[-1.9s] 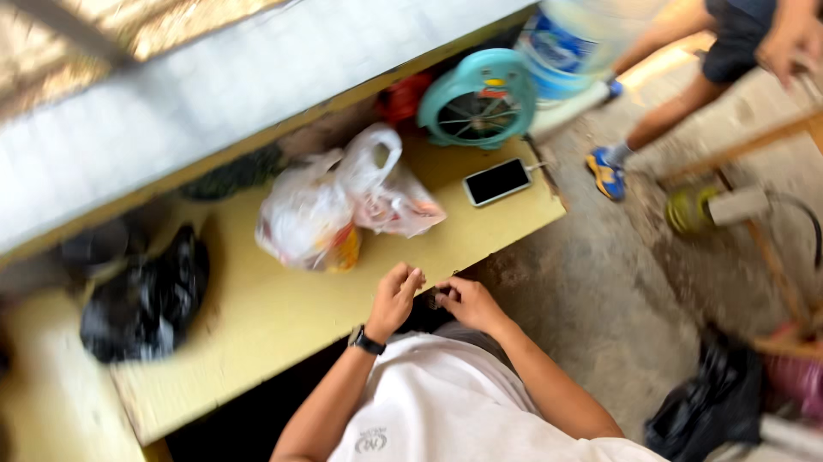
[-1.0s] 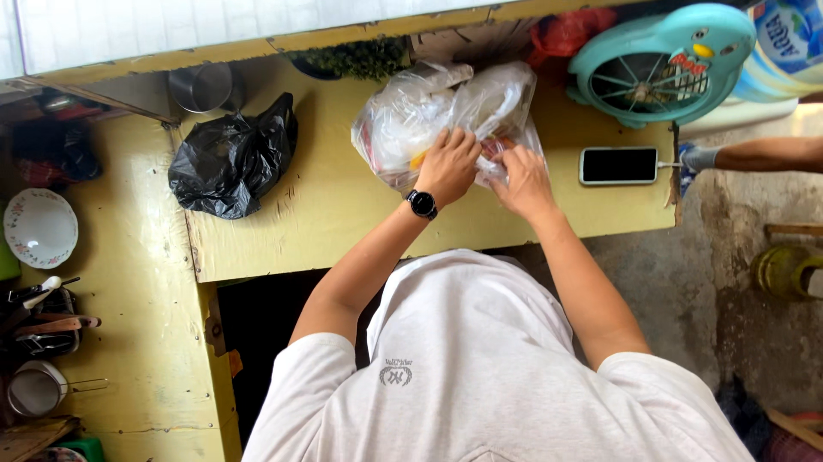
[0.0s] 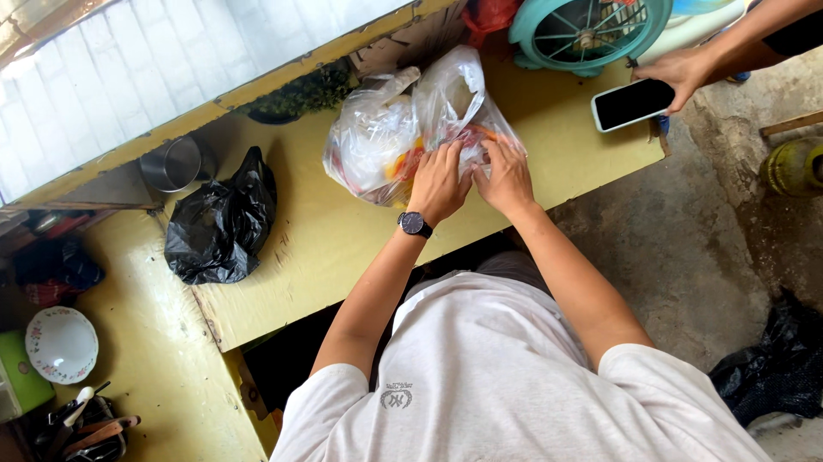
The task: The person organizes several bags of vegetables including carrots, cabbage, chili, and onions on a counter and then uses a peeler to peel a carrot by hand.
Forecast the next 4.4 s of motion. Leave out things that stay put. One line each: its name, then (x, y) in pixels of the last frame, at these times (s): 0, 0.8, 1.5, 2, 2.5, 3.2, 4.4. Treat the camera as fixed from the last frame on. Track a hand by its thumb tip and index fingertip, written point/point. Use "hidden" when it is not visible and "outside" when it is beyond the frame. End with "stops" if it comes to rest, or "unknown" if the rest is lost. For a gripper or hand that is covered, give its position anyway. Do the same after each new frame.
small plastic bag of chilies: (473, 144) (473, 144) (482, 138) (519, 143) (591, 72) (415, 233) (153, 288)
translucent plastic carrier bag: (463, 109) (454, 103) (461, 105) (497, 98) (513, 109) (448, 161) (448, 161)
left hand: (471, 170)/(460, 141) (480, 159)/(473, 146) (490, 165)/(487, 155) (502, 125)/(497, 108) (503, 158)/(480, 156) (406, 249)/(385, 234) (194, 408)/(194, 402)
right hand: (475, 166)/(484, 140) (496, 154)/(499, 143) (502, 161)/(491, 120) (529, 144)/(524, 125) (605, 91)/(600, 58) (455, 233)/(434, 212) (135, 317)/(126, 302)

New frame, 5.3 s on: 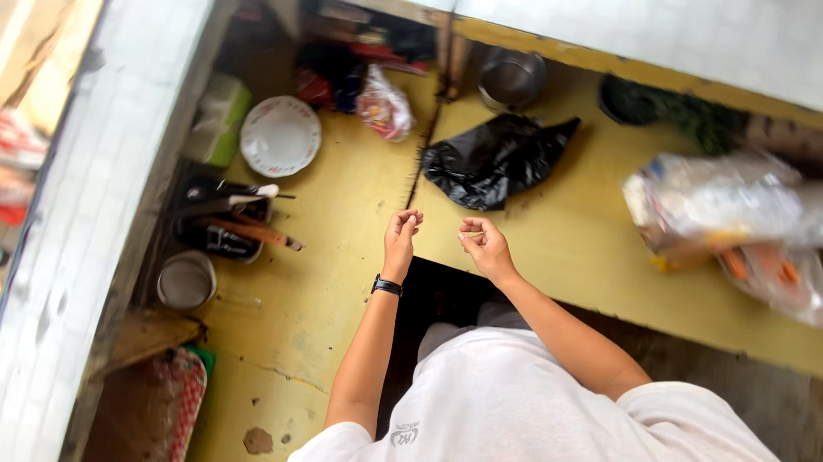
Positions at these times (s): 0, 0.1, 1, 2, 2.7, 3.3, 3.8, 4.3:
cabbage wedge: hidden hidden hidden hidden outside outside (557, 234) (342, 126)
thin clear cabbage bag: hidden hidden hidden hidden outside outside (542, 209) (360, 127)
translucent plastic carrier bag: (778, 267) (778, 267) (756, 222) (790, 222) (800, 231) (775, 216) stops
left hand: (412, 218)/(416, 212) (442, 236)/(445, 233) (800, 243)/(818, 217) outside (783, 203)/(818, 185) outside (494, 217)/(459, 190) (368, 150)/(338, 151)
right hand: (461, 237)/(465, 223) (497, 252)/(501, 239) (754, 229)/(803, 208) (815, 195)/outside outside outside (542, 172)/(533, 169) (373, 116)/(368, 108)

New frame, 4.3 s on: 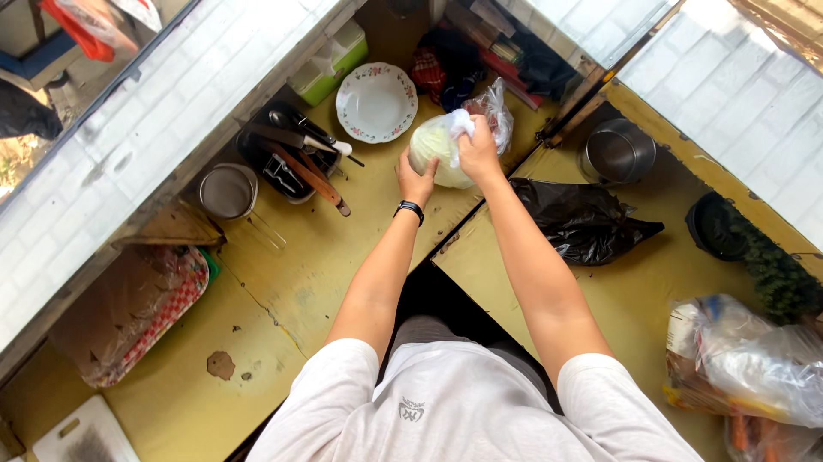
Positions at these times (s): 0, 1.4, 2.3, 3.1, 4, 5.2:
cabbage wedge: (437, 149) (464, 108) stops
thin clear cabbage bag: (447, 144) (476, 106) stops
bunch of carrots: (752, 439) (752, 439) (721, 407) (736, 440) outside (385, 144)
translucent plastic carrier bag: (769, 436) outside (797, 437) outside outside hidden
left hand: (438, 159)/(408, 145) (759, 428)/(776, 426) (690, 425)/(718, 420) outside (731, 452)/(741, 450) (408, 171)/(382, 162)
right hand: (462, 133)/(461, 123) (779, 426)/(787, 415) (732, 417)/(744, 412) (741, 398)/(751, 395) outside (408, 171)/(408, 151)

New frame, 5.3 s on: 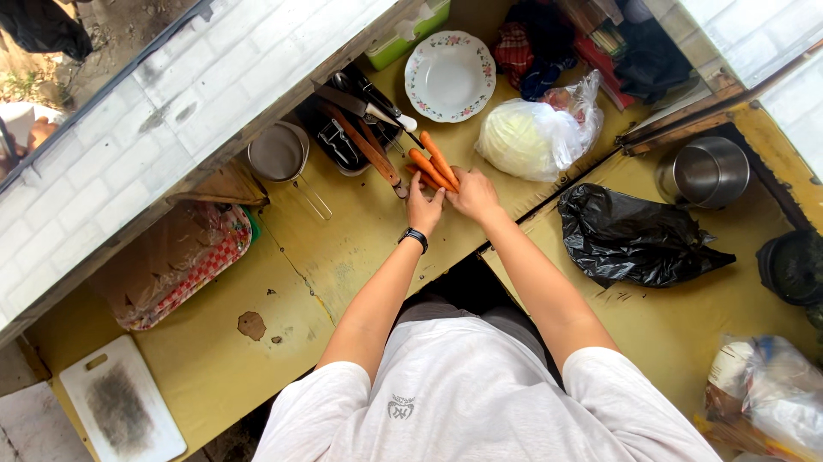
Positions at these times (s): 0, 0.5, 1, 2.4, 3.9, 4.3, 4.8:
cabbage wedge: (518, 139) (518, 139) (507, 125) (534, 142) (525, 163) (534, 164) (547, 167)
thin clear cabbage bag: (538, 139) (539, 138) (511, 142) (532, 168) (531, 172) (541, 175) (572, 175)
bunch of carrots: (435, 164) (495, 183) stops
left hand: (443, 190)/(419, 171) (456, 193)/(444, 177) (506, 149)/(499, 146) (520, 168)/(528, 157) (520, 139)/(525, 129) (537, 141)/(518, 141) (555, 137)/(530, 136)
right hand: (447, 192)/(453, 170) (562, 142)/(596, 118) (506, 175)/(522, 162) (549, 174)/(559, 166) (545, 194)/(567, 218) (574, 201)/(589, 225) (615, 212)/(640, 192)

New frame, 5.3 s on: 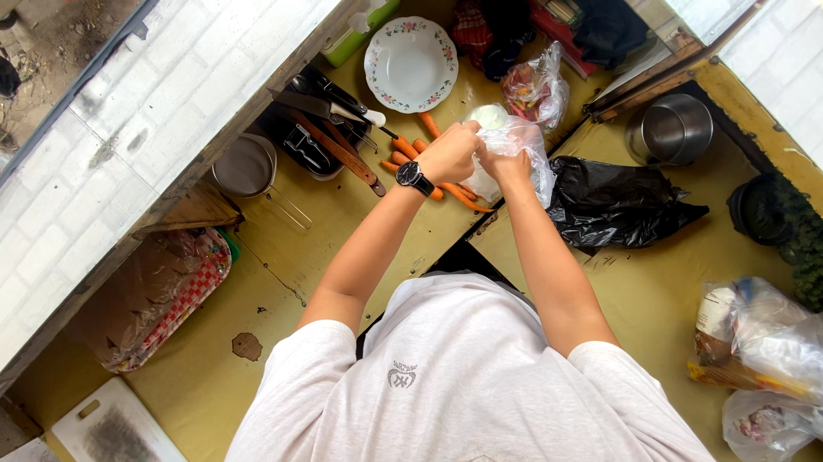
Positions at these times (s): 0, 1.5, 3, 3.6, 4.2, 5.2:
small plastic bag of chilies: (535, 87) (535, 87) (535, 87) (502, 81) (517, 107) (530, 181)
cabbage wedge: (490, 128) (520, 152) (443, 137) (462, 126) stops
thin clear cabbage bag: (514, 151) (519, 164) (447, 223) (457, 212) (486, 211) (540, 244)
left hand: (460, 157)/(482, 158) (459, 122)/(471, 117) (402, 247)/(410, 229) (411, 232)/(418, 220) (475, 209)/(473, 183) (511, 162)/(505, 154)
right hand: (483, 145)/(498, 130) (516, 177)/(527, 139) (450, 117)/(456, 112) (512, 85)/(529, 75) (536, 96)/(532, 97) (539, 161)/(547, 161)

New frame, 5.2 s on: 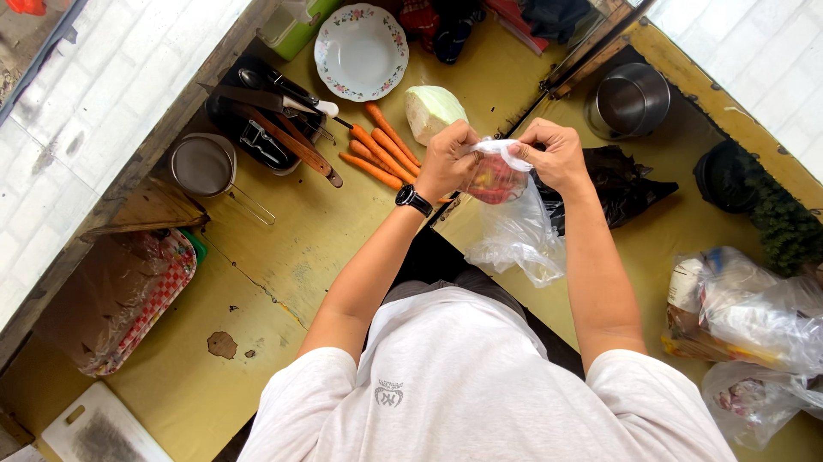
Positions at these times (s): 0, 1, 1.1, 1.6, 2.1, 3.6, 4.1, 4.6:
small plastic bag of chilies: (496, 173) (483, 163) (485, 160) (489, 168) (497, 164) (505, 148) (502, 177) (474, 175)
left hand: (479, 153)/(472, 146) (481, 136)/(470, 136) (483, 135)/(470, 134) (493, 139)/(480, 136) (496, 148)/(489, 142) (492, 132)/(480, 132) (486, 138)/(485, 141) (454, 145)/(457, 133)
right hand: (508, 150)/(516, 149) (503, 136)/(505, 137) (508, 130)/(507, 133) (504, 145)/(508, 140) (516, 151)/(510, 141) (542, 123)/(538, 129) (553, 160)/(549, 143) (480, 194)/(490, 174)

